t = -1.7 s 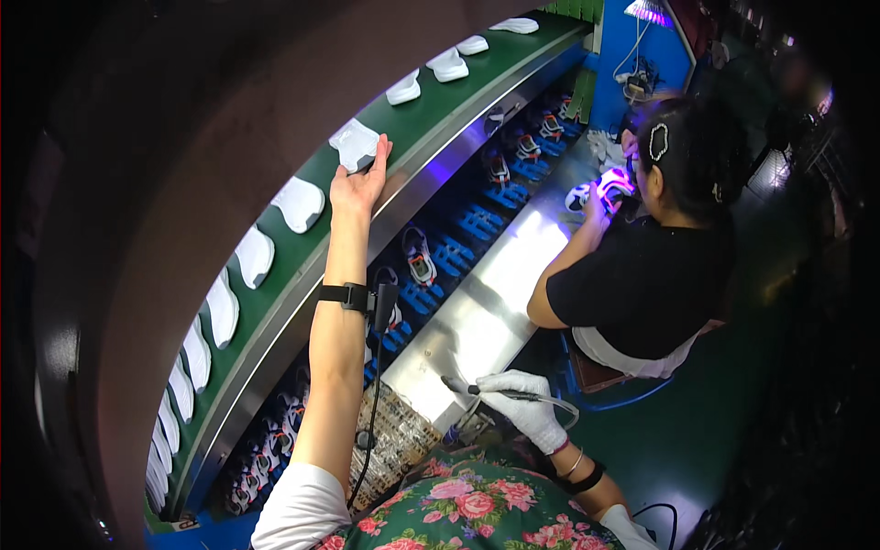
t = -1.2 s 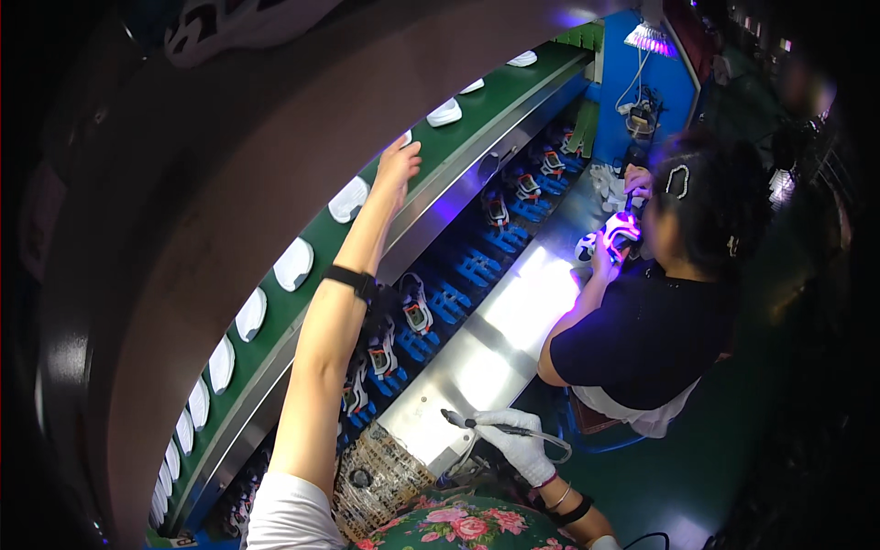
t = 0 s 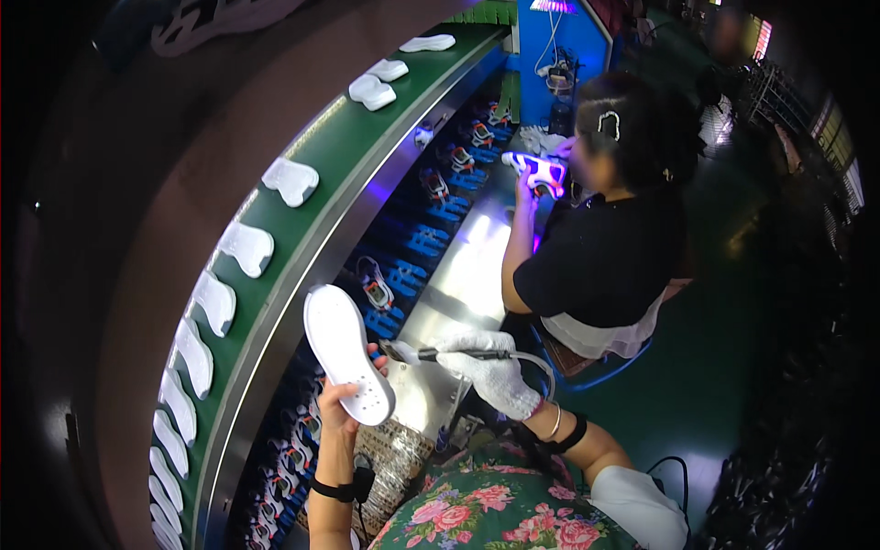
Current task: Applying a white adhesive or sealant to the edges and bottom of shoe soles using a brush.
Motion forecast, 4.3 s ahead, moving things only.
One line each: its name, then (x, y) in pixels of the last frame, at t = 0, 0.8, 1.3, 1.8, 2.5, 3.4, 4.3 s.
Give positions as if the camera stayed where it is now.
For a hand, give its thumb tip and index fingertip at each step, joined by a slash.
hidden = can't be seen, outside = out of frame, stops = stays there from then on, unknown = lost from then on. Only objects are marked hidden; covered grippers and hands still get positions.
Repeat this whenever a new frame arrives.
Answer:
glue brush with tube: (435, 355) (388, 413) (373, 429) (373, 400) (391, 411) (416, 422) (423, 369)
white shoe sole: (346, 353) (390, 409) (375, 415) (364, 407) (349, 383) (384, 368) (395, 366)
left hand: (354, 389)/(361, 343) (341, 415)/(388, 374) (322, 417)/(362, 377) (310, 409)/(350, 368) (300, 383)/(364, 361) (336, 338)/(406, 346) (367, 381)/(403, 348)
right hand: (445, 360)/(437, 349) (397, 426)/(380, 417) (396, 443)/(384, 431) (399, 421)/(388, 411) (418, 431)/(403, 426) (431, 424)/(423, 418) (437, 389)/(429, 371)

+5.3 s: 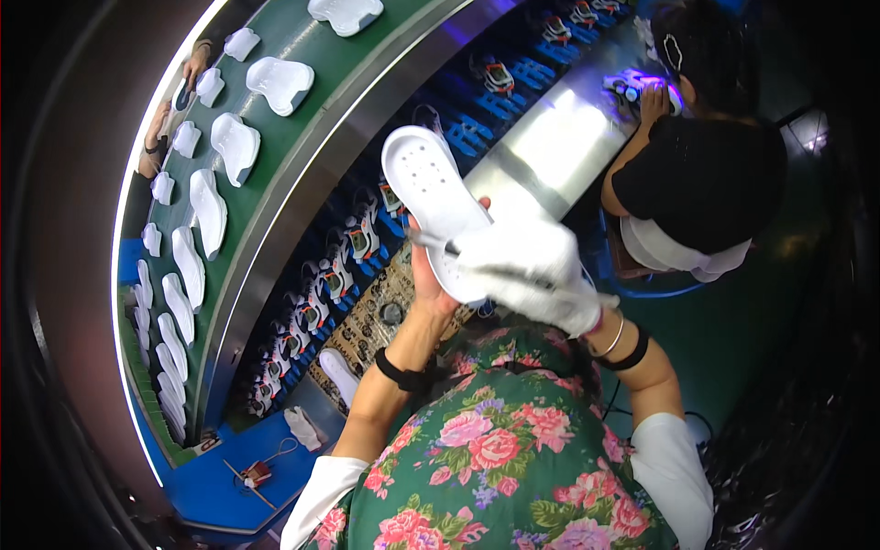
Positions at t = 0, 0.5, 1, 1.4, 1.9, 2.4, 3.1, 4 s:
glue brush with tube: (454, 249) (469, 236) (465, 289) (469, 295) (480, 244) (516, 166) (565, 209) (569, 197)
white shoe sole: (437, 213) (432, 188) (427, 172) (447, 163) (460, 147) (477, 175) outside outside
left hand: (406, 216)/(466, 191) (395, 190)/(460, 166) (377, 172)/(456, 153) (394, 165)/(479, 152) (406, 148)/(485, 145) (434, 167)/(490, 166) outside outside
right hand: (484, 275)/(471, 249) (484, 277)/(473, 256) (488, 306)/(480, 293) (494, 321)/(484, 308) (502, 267)/(499, 255) (526, 200)/(515, 176) (574, 220)/(571, 209) (575, 205)/(574, 196)

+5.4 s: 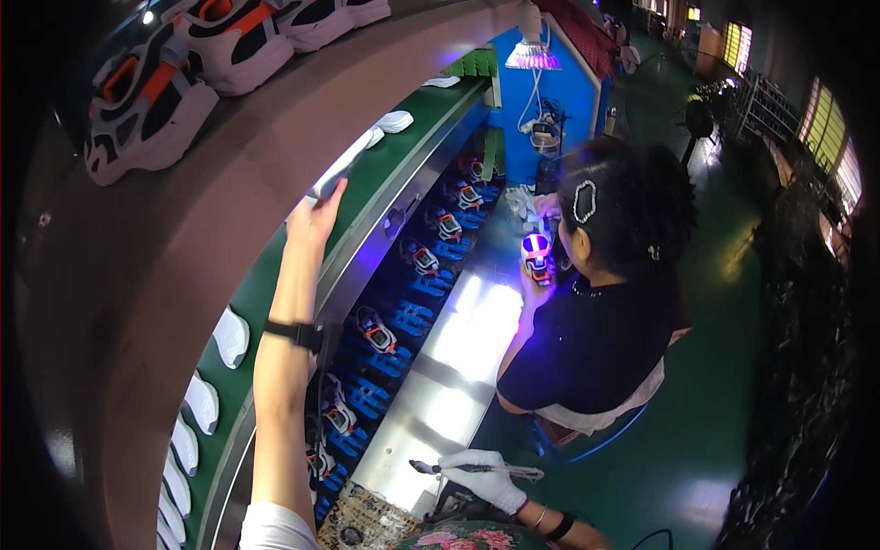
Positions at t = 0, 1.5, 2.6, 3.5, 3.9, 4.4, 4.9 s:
glue brush with tube: (443, 469) (320, 518) (356, 524) (347, 534) (358, 541) (394, 531) (395, 502)
white shoe sole: (342, 165) (354, 481) (331, 490) (323, 484) (345, 475) (376, 466) (396, 469)
left hand: (304, 171)/(313, 170) (316, 509)/(343, 475) (285, 498)/(336, 474) (278, 492)/(328, 469) (291, 467)/(346, 459) (322, 453)/(383, 454) (384, 483)/(403, 473)
right hand: (447, 471)/(445, 463) (349, 542)/(330, 536) (362, 533)/(347, 526) (375, 549)/(359, 548) (383, 549)/(370, 549) (408, 531)/(399, 528) (410, 503)/(401, 499)

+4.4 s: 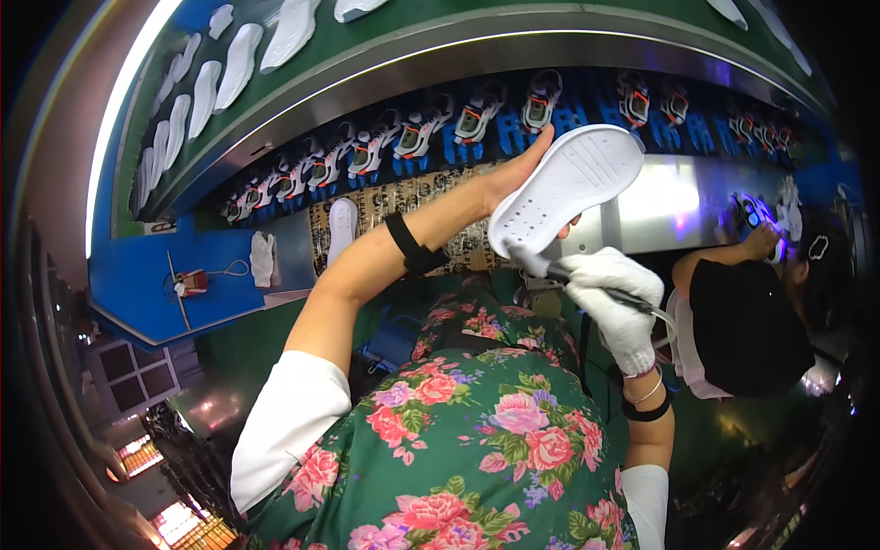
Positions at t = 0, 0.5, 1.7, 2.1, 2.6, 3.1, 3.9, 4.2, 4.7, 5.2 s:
glue brush with tube: (561, 274) (579, 243) (586, 186) (584, 192) (577, 219) (565, 226) (552, 271) (571, 250) (660, 215) (715, 286)
white shoe sole: (567, 188) (551, 208) (563, 208) (558, 199) (560, 153) (568, 134) (630, 149) (647, 143) (628, 182) (753, 137)
left hand: (543, 123)/(599, 188) (544, 209)/(560, 218) (520, 190)/(573, 204) (516, 185)/(571, 196) (512, 138)/(582, 149) (512, 112)/(584, 122) (546, 105)/(623, 147) (565, 96)/(632, 149) (582, 141)/(621, 178) (698, 73)/(726, 126)
right hand: (575, 288)/(576, 277) (590, 260)/(594, 248) (585, 234)/(585, 213) (587, 238)/(589, 221) (583, 246)/(591, 223) (565, 267)/(567, 251) (564, 306)/(566, 297) (578, 292)/(585, 282) (657, 241)/(664, 223) (710, 307)/(717, 303)

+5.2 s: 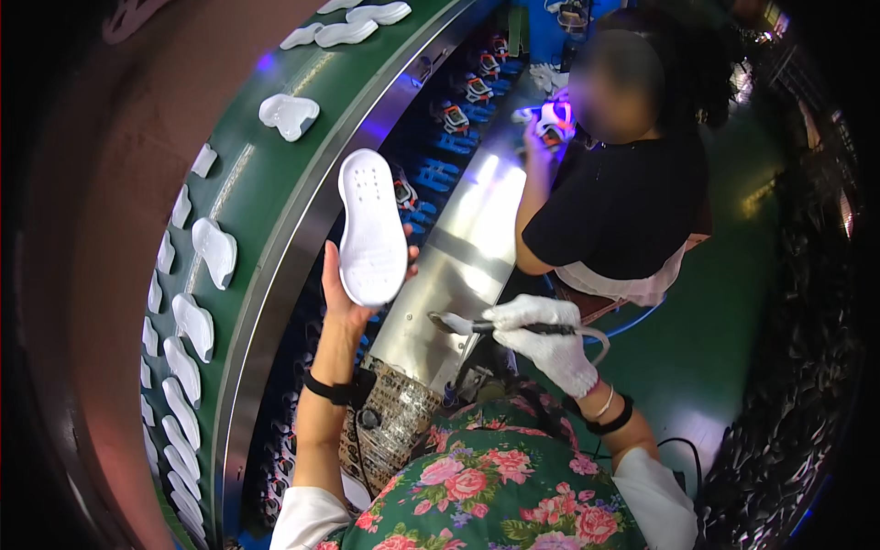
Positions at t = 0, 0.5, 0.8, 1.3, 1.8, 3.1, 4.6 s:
glue brush with tube: (484, 326) (484, 324) (480, 315) (466, 307) (462, 310) (364, 365) (352, 375)
white shoe sole: (371, 228) (327, 76) (320, 80) stops
white shoe sole: (345, 32) (345, 32) (345, 32) (360, 37) (372, 32) (377, 374) (341, 346)
left hand: (323, 236)/(387, 211) (318, 91)/(342, 75) (331, 82)/(354, 73) (377, 41)/(348, 33) (373, 40)/(365, 38) (326, 379)/(364, 340) (296, 353)/(350, 315)
right hand: (500, 338)/(499, 331) (492, 331)/(489, 324) (492, 319)/(489, 311) (474, 313)/(472, 306) (470, 314)/(466, 305) (387, 385)/(373, 365) (381, 385)/(366, 376)

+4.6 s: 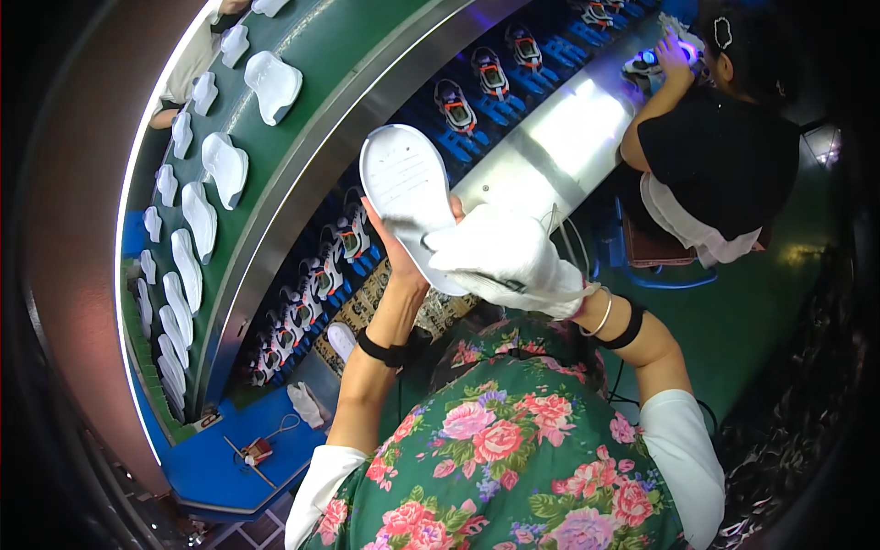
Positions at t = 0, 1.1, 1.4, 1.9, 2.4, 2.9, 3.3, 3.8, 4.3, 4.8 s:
glue brush with tube: (428, 241) (461, 301) (470, 289) (504, 184) (486, 172) (494, 147) (500, 156) (492, 217) (513, 180) (506, 243)
white shoe sole: (413, 206) (446, 205) (471, 207) (321, 79) (438, 179) (488, 203) (478, 192) (461, 161) (471, 127) (485, 117)
left hand: (352, 205)/(429, 175) (374, 167)/(472, 173) (417, 154)/(497, 186) (300, 89)/(323, 54) (393, 195)/(446, 155) (444, 207)/(496, 183) (444, 197)/(496, 175) (427, 166)/(486, 141) (429, 131)/(497, 116) (432, 114)/(509, 105)
right hand: (457, 261)/(446, 245) (488, 321)/(474, 313) (494, 305)/(482, 297) (537, 185)/(529, 165) (512, 179)/(500, 160) (520, 201)/(504, 168) (519, 211)/(510, 181) (518, 230)/(514, 207) (530, 221)/(524, 203) (532, 255)/(523, 242)

